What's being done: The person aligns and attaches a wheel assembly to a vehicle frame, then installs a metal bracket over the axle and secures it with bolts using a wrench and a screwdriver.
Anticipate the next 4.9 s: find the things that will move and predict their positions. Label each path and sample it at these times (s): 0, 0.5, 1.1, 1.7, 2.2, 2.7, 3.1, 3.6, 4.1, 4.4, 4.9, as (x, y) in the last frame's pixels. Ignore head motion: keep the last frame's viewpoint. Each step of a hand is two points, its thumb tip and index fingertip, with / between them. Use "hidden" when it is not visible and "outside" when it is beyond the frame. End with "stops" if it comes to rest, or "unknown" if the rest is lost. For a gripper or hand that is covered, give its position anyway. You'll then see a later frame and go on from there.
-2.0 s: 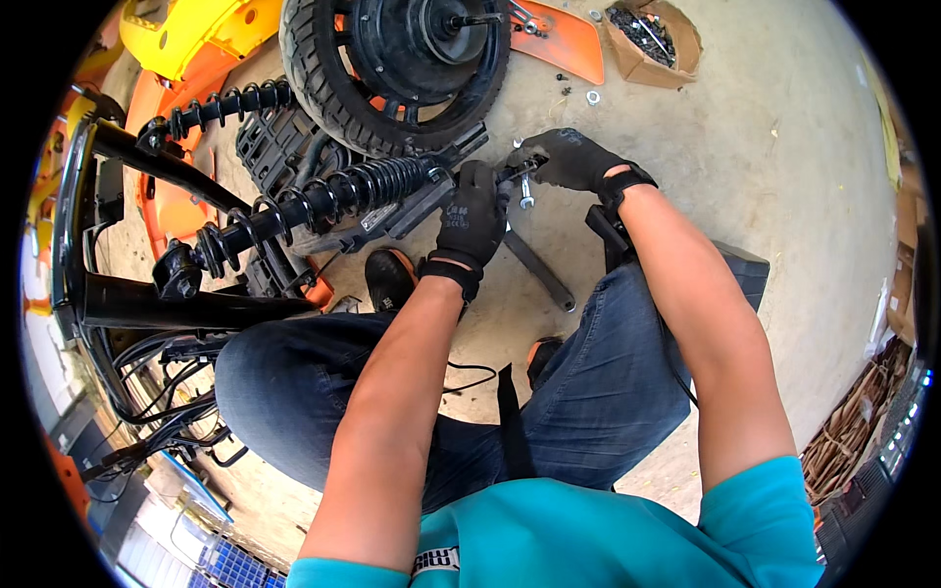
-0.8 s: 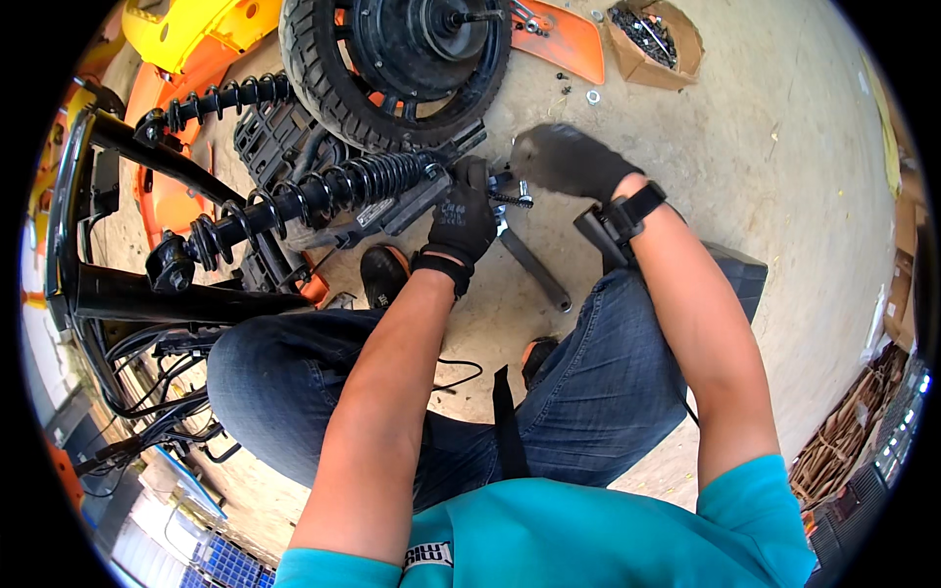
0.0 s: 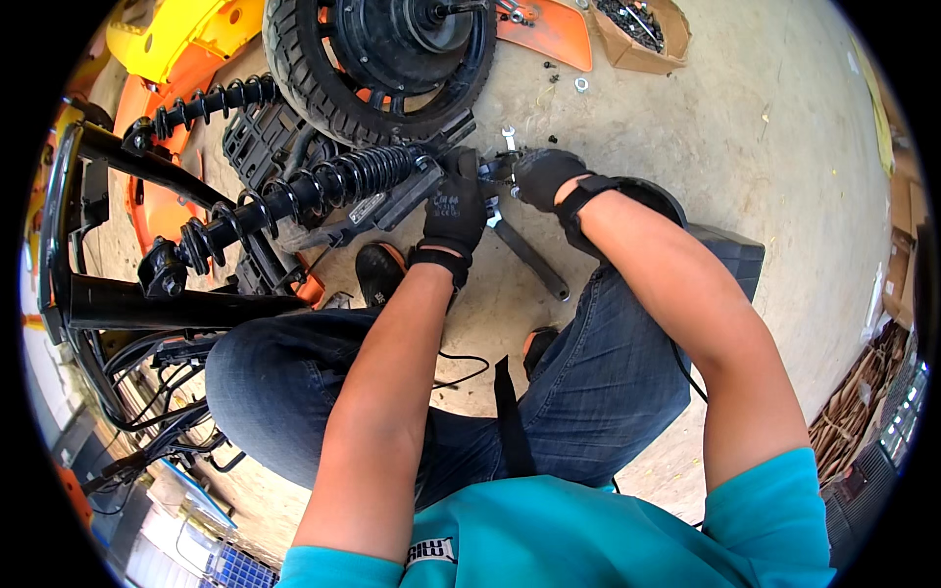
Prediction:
round black drum brake plate: (494, 168) (496, 163) (486, 172) (486, 150) (485, 153) (482, 165) (480, 164) (485, 182) (485, 156) (488, 143) (497, 136)
left hand: (480, 185)/(473, 157) (469, 183)/(469, 158) (511, 216)/(504, 197) (458, 165)/(471, 164) (467, 178)/(469, 171) (434, 186)/(450, 196) (445, 188)/(449, 179) (436, 186)/(448, 181) (443, 174)/(462, 173) (431, 167)/(456, 164) (445, 171)/(468, 165)
right hand: (524, 186)/(526, 180) (590, 155)/(591, 153) (506, 153)/(512, 171) (504, 145)/(510, 159) (515, 167)/(522, 171) (511, 154)/(517, 167) (512, 168)/(517, 172) (494, 155)/(510, 178) (501, 147)/(519, 166) (510, 151)/(519, 160) (521, 150)/(519, 150)

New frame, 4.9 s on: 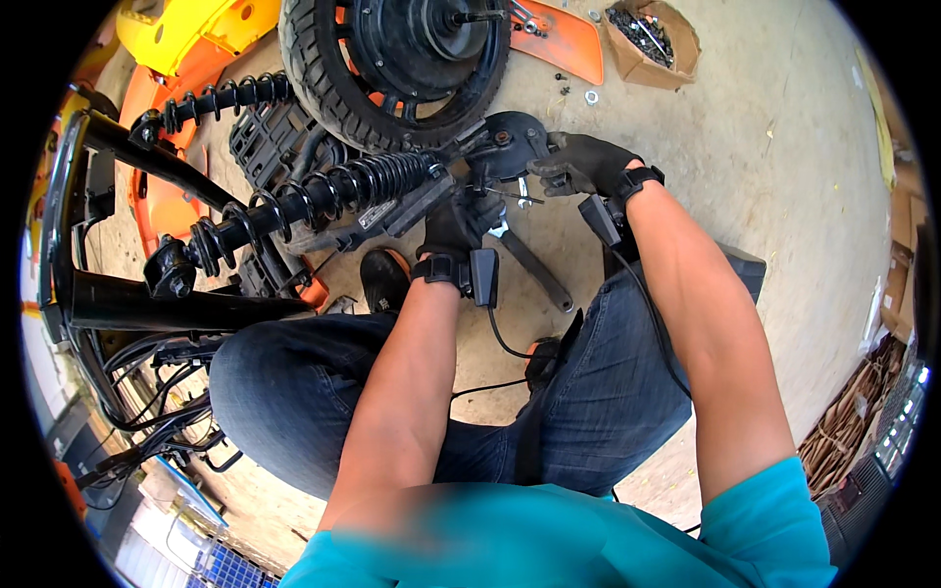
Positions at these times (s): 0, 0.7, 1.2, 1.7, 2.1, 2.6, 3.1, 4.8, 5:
round black drum brake plate: (507, 146) (526, 129) (528, 128) (528, 124) (527, 129) (531, 123) (545, 126) (567, 33) (547, 25)
left hand: (453, 178)/(476, 173) (489, 167)/(498, 163) (492, 169)/(498, 161) (489, 170)/(500, 159) (486, 171)/(499, 160) (484, 162)/(496, 150) (468, 163)/(476, 160) (124, 316)/(121, 308) (121, 319)/(122, 316)
right hand: (532, 161)/(529, 160) (557, 155)/(554, 141) (560, 145)/(555, 133) (553, 131)/(555, 133) (549, 135)/(559, 142) (552, 137)/(559, 131) (568, 140)/(570, 131) (587, 56)/(582, 44) (564, 45)/(559, 35)

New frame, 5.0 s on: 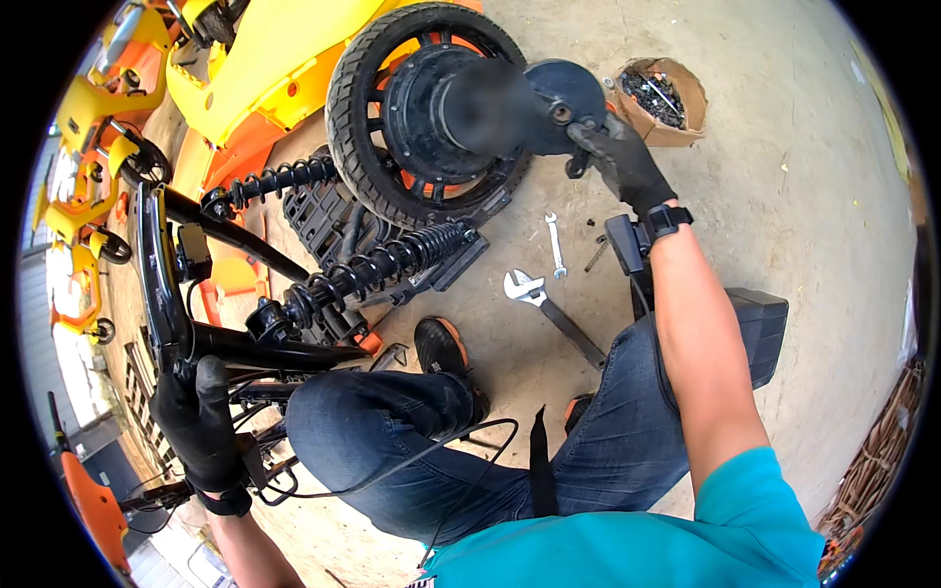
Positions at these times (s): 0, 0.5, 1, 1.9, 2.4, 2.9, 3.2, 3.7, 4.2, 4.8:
round black drum brake plate: (560, 109) (521, 103) (503, 120) (499, 111) (503, 107) (500, 110) (485, 107) (473, 106) stops
black scooter frame with shock absorbers: (235, 348) (229, 345) (226, 345) (200, 355) (202, 357) (200, 351) (203, 353) stops
left hand: (207, 363)/(205, 360) (203, 363)/(198, 346) (198, 364)/(199, 353) (168, 366)/(181, 371) (167, 365)/(180, 381) (164, 359)/(177, 372) (168, 363)/(182, 371) stops
right hand: (576, 128)/(572, 116) (541, 122)/(536, 101) (525, 128)/(519, 105) (517, 109)/(503, 77) (522, 108)/(511, 83) (511, 106)/(507, 75) (497, 104)/(501, 71) (498, 106)/(502, 86) (511, 93)/(519, 80) (544, 106)/(542, 120)

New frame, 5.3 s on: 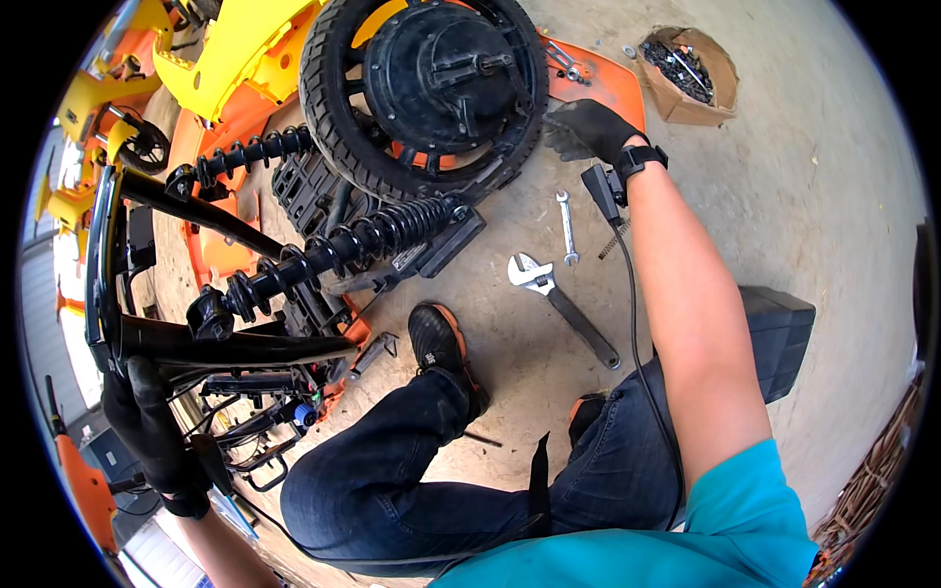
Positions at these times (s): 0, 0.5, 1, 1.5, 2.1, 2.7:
black scooter frame with shock absorbers: (169, 344) (168, 343) (170, 347) (188, 356) (254, 346) (234, 337)
black hub motor wheel: (422, 82) (422, 82) (422, 82) (422, 82) (434, 97) (441, 90)
left hand: (134, 361)/(150, 367) (131, 361)/(137, 333) (136, 366)/(142, 344) (147, 391)/(161, 372) (248, 453)/(229, 419) (260, 479)/(245, 419)
right hand: (548, 114)/(544, 127) (547, 119)/(549, 136) (544, 111)/(538, 126) (570, 95)/(561, 111) (503, 183)/(507, 186) outside

